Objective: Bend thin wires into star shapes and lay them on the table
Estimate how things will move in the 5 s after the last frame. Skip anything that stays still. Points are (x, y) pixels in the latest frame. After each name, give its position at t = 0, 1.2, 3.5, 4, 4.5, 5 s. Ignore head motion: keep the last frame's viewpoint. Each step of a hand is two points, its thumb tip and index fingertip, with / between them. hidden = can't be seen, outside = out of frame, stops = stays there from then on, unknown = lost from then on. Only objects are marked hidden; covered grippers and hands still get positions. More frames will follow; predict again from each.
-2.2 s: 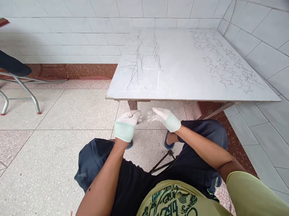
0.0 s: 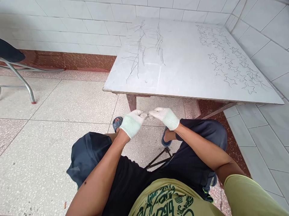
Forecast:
left hand: (147, 114)/(146, 118) (144, 117)/(146, 114) (143, 122)/(148, 119) (149, 119)/(150, 117) (144, 118)/(146, 115) (145, 117)/(148, 114)
right hand: (148, 112)/(150, 117) (151, 111)/(156, 119) (151, 110)/(158, 119) (149, 113)/(155, 122) (148, 115)/(152, 121) (148, 117)/(153, 123)

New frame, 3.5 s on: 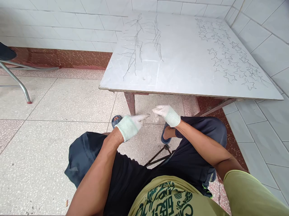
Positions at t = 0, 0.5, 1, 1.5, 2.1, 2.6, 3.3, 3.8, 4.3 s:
thin bent wire: (151, 115) (149, 115) (148, 114) (148, 114) (145, 115) (145, 115) (148, 115) (149, 119) (146, 115)
left hand: (141, 121)/(147, 118) (148, 117)/(148, 115) (142, 116)/(145, 113) (143, 115)/(146, 112) (143, 114)/(143, 110) (140, 114)/(143, 116) (143, 115)/(145, 113) (143, 118)/(144, 120) unknown
right hand: (150, 108)/(156, 117) (147, 111)/(153, 121) (146, 113)/(150, 119) (146, 115)/(151, 122) (148, 115)/(151, 122) (147, 116)/(147, 119) (153, 117)/(153, 120) (152, 121)/(154, 125) (152, 118)/(150, 117)

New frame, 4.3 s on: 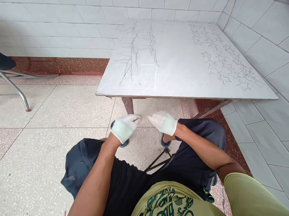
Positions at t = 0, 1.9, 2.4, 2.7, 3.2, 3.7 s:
thin bent wire: (144, 119) (138, 125) (142, 125) (139, 125) (137, 123) (141, 124)
right hand: (150, 121)/(148, 121) (147, 127)/(154, 130) (152, 127)/(167, 133) (147, 124)/(163, 132) (155, 108)/(156, 124) (155, 126)/(162, 131)

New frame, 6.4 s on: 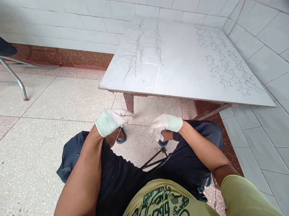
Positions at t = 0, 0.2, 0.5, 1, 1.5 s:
thin bent wire: (139, 122) (139, 122) (137, 118) (136, 113) (167, 69)
right hand: (150, 126)/(150, 133) (151, 130)/(152, 133) (148, 125)/(151, 130) (152, 119)/(150, 123) (173, 93)/(170, 100)

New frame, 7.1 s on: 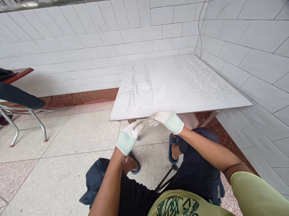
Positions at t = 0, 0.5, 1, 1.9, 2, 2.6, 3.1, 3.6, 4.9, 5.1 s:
thin bent wire: (149, 120) (140, 123) (140, 125) (139, 126) (140, 125) (144, 129) (143, 128) (143, 134) (150, 136) (150, 135)
left hand: (142, 124)/(145, 123) (138, 123)/(139, 124) (136, 123)/(137, 124) (137, 124)/(136, 124) (138, 124)/(139, 124) (140, 130)/(143, 130) (137, 132)/(135, 127) (141, 134)/(143, 138) (141, 147)/(148, 140) (142, 146)/(147, 137)
right hand: (149, 117)/(149, 119) (142, 115)/(139, 123) (140, 124)/(142, 125) (140, 125)/(142, 129) (142, 124)/(143, 127) (145, 124)/(146, 127) (144, 124)/(147, 126) (142, 132)/(144, 136) unknown

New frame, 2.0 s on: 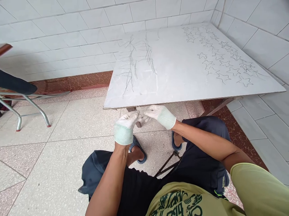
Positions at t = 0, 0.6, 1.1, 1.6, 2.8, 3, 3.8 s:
thin bent wire: (140, 115) (145, 118) (144, 117) (144, 124) (152, 126) stops
left hand: (138, 113)/(138, 113) (140, 119)/(144, 120) (137, 121)/(134, 116) (142, 124)/(144, 128) (142, 138)/(150, 130) (143, 136)/(149, 127) (142, 131)/(146, 128)
right hand: (142, 113)/(144, 116) (146, 113)/(147, 117) (145, 113)/(149, 115) (143, 122)/(145, 126) unknown

